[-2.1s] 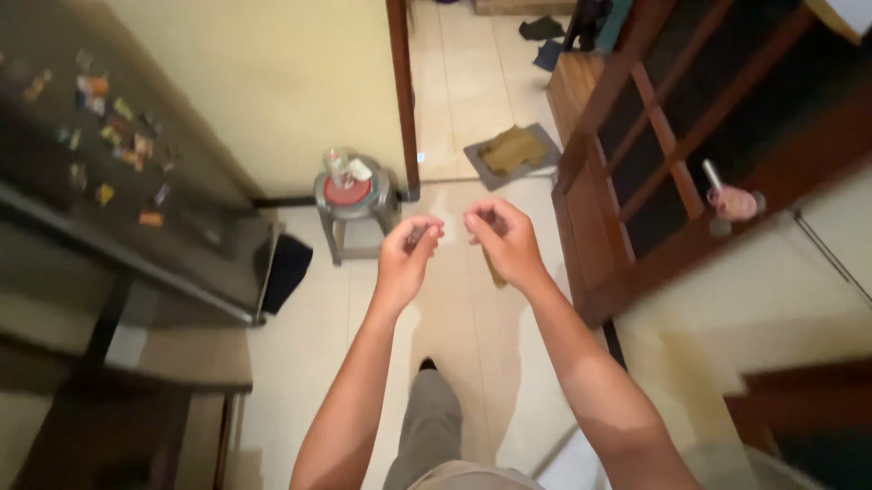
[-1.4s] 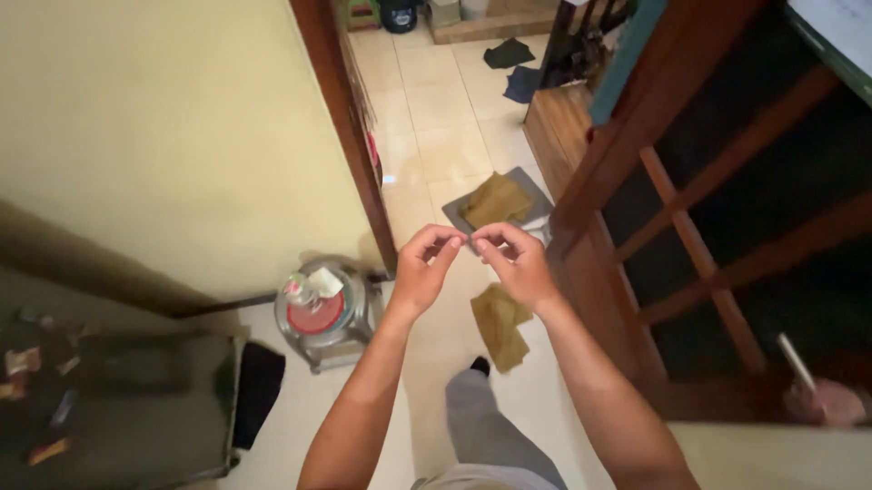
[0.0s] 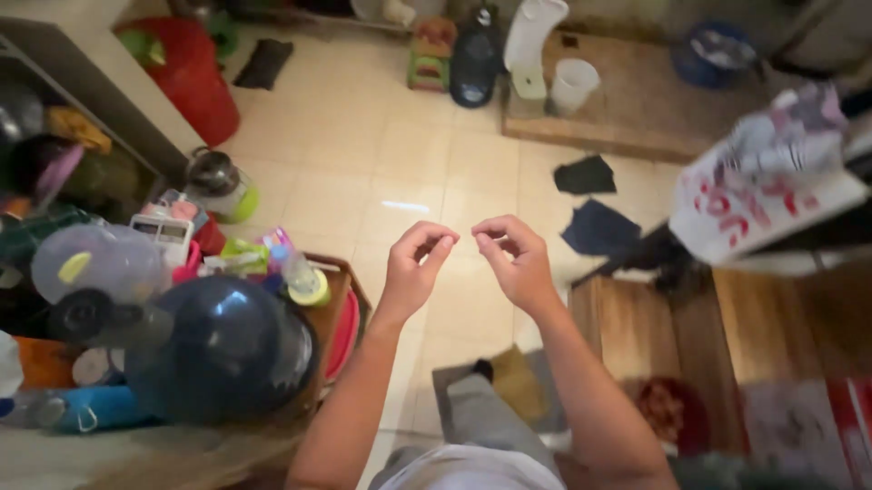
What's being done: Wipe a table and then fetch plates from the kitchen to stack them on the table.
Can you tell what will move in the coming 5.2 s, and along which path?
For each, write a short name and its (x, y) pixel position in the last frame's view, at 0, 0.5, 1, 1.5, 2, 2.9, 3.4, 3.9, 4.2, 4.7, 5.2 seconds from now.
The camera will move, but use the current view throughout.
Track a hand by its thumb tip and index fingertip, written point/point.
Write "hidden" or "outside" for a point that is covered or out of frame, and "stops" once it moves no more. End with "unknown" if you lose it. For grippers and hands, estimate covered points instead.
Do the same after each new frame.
left hand: (449, 240)/(454, 239) (413, 128)/(417, 128) (309, 22)/(310, 21) outside outside outside outside outside outside outside outside
right hand: (480, 239)/(478, 234) (432, 108)/(427, 105) (331, 18)/(328, 22) outside outside outside outside outside outside outside outside

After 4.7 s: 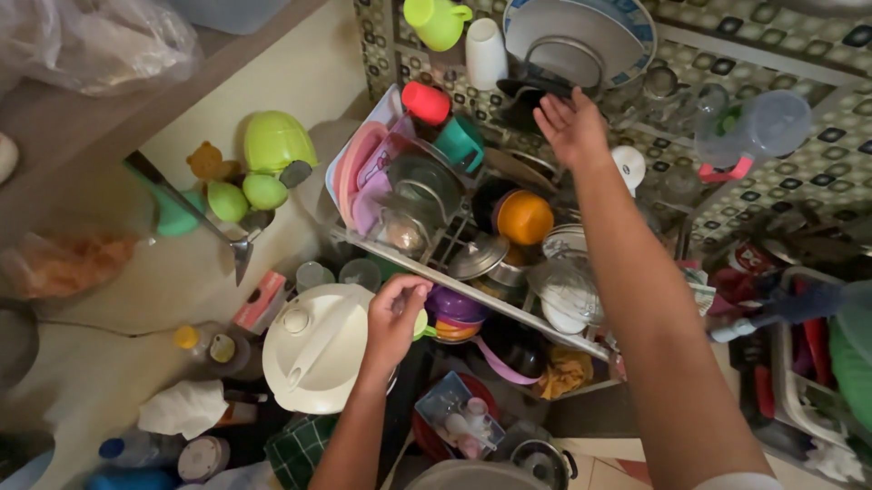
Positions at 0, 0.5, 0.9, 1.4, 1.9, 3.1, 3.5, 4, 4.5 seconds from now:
black plate: (542, 95) (542, 95) (546, 94) (546, 98) (506, 176) (426, 280) (418, 282) (422, 288) (406, 295)
left hand: (424, 289)/(427, 286) (421, 292)/(425, 289) (424, 292)/(428, 290) (424, 295)/(427, 293) (418, 286)/(430, 273) (399, 311)/(389, 285) (392, 313)/(388, 286) (396, 323)/(388, 292) (382, 326)/(380, 306)
right hand: (578, 88)/(564, 95) (563, 98)/(558, 100) (593, 90)/(579, 94) (570, 107)/(564, 109) (542, 223)/(545, 213) (557, 151)/(558, 105) (556, 148)/(556, 108) (573, 143)/(556, 103) (590, 171)/(579, 127)

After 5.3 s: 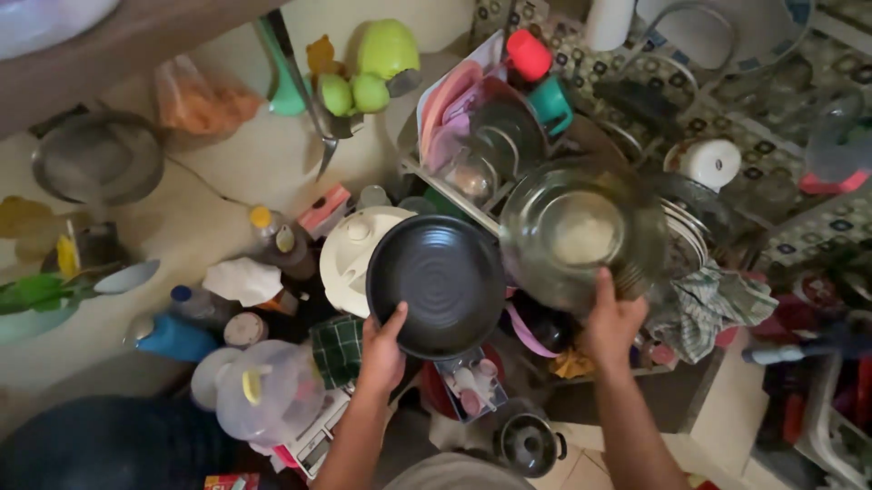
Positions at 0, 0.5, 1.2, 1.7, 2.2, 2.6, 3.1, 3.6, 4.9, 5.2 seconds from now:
black plate: (436, 287) (466, 305) (462, 247) (451, 237) (458, 254) (455, 312) (336, 424) outside outside outside
clear glass plate: (583, 234) (673, 106) (644, 88) (639, 89) (649, 98) (649, 98) (649, 98) hidden hidden hidden
left hand: (402, 307)/(400, 291) (429, 325)/(431, 310) (421, 257)/(428, 247) (410, 249)/(416, 238) (418, 270)/(423, 257) (414, 333)/(418, 317) (300, 472)/(297, 443) outside outside outside
right hand: (603, 271)/(604, 265) (701, 154)/(723, 109) (673, 121)/(676, 78) (659, 121)/(667, 78) (606, 161)/(621, 118) (504, 284)/(509, 251) (390, 395)/(391, 346) outside unknown

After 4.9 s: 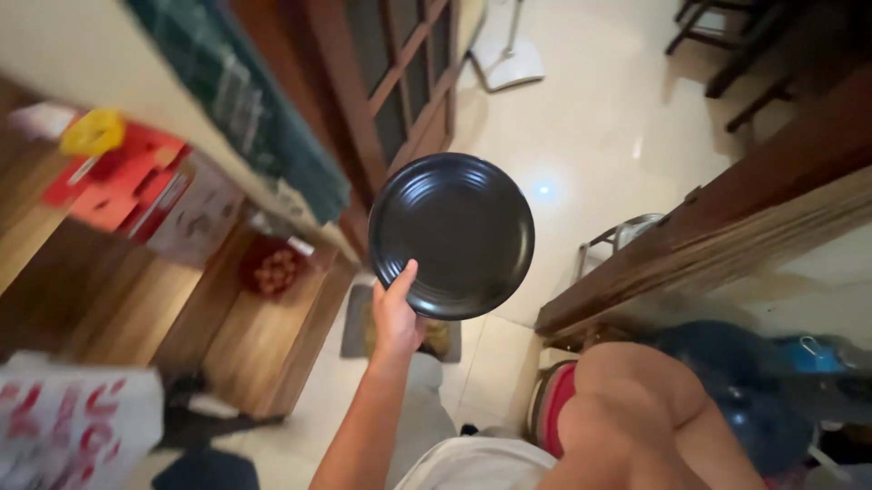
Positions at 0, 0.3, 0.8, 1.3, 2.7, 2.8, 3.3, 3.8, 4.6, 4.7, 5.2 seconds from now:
black plate: (451, 235) (468, 135) (557, 39) outside outside outside outside outside outside outside outside
left hand: (411, 265)/(411, 250) (431, 151)/(433, 142) (519, 40)/(522, 38) outside outside outside outside outside outside outside outside

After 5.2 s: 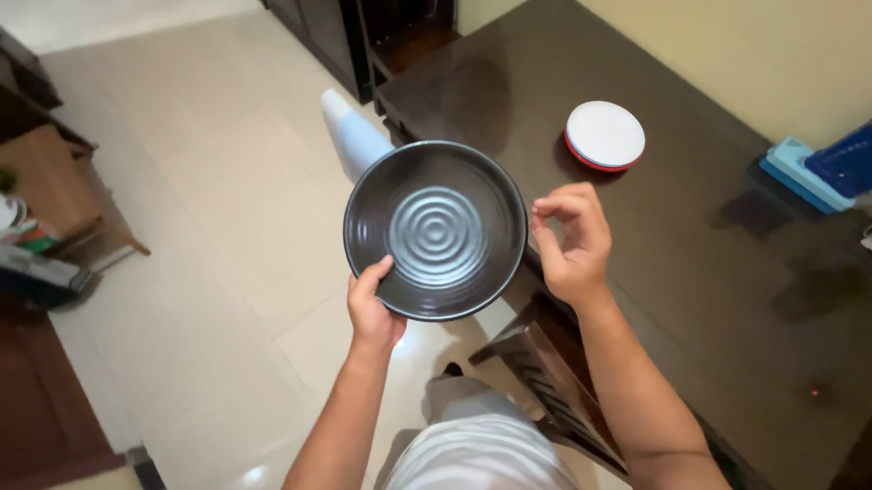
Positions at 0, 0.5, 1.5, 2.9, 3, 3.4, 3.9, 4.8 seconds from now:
black plate: (436, 230) (459, 142) (515, 25) (610, 123) (610, 125) (611, 126) (611, 119) (607, 126)
left hand: (383, 260)/(389, 241) (408, 154)/(419, 142) (473, 31)/(484, 27) (509, 105)/(515, 111) stops
right hand: (536, 219)/(541, 207) (554, 130)/(559, 113) (539, 61)/(560, 47) (611, 146)/(619, 144) (611, 148)/(618, 146) (611, 148)/(615, 152) (614, 144)/(602, 160) (615, 158)/(613, 163)

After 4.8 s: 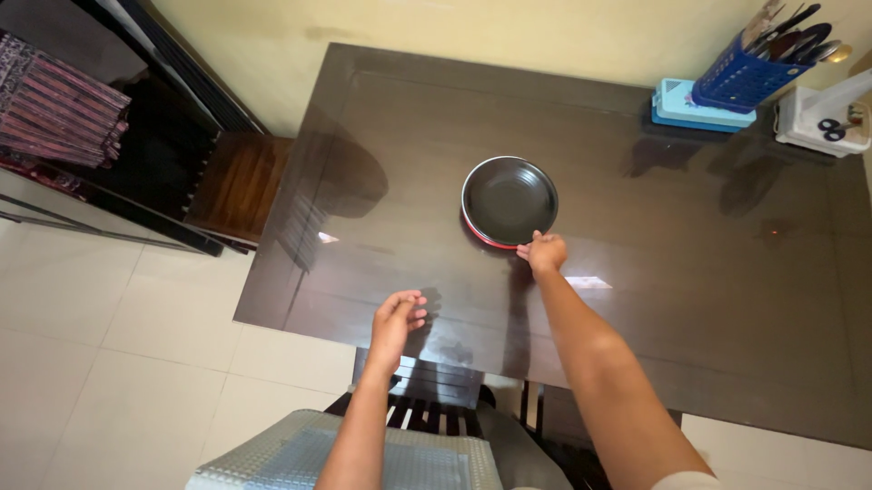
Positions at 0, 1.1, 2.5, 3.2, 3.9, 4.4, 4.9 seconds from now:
left hand: (409, 298)/(419, 294) (446, 315)/(458, 310) outside outside outside outside outside
right hand: (537, 230)/(539, 237) (503, 280)/(503, 283) outside outside outside outside outside

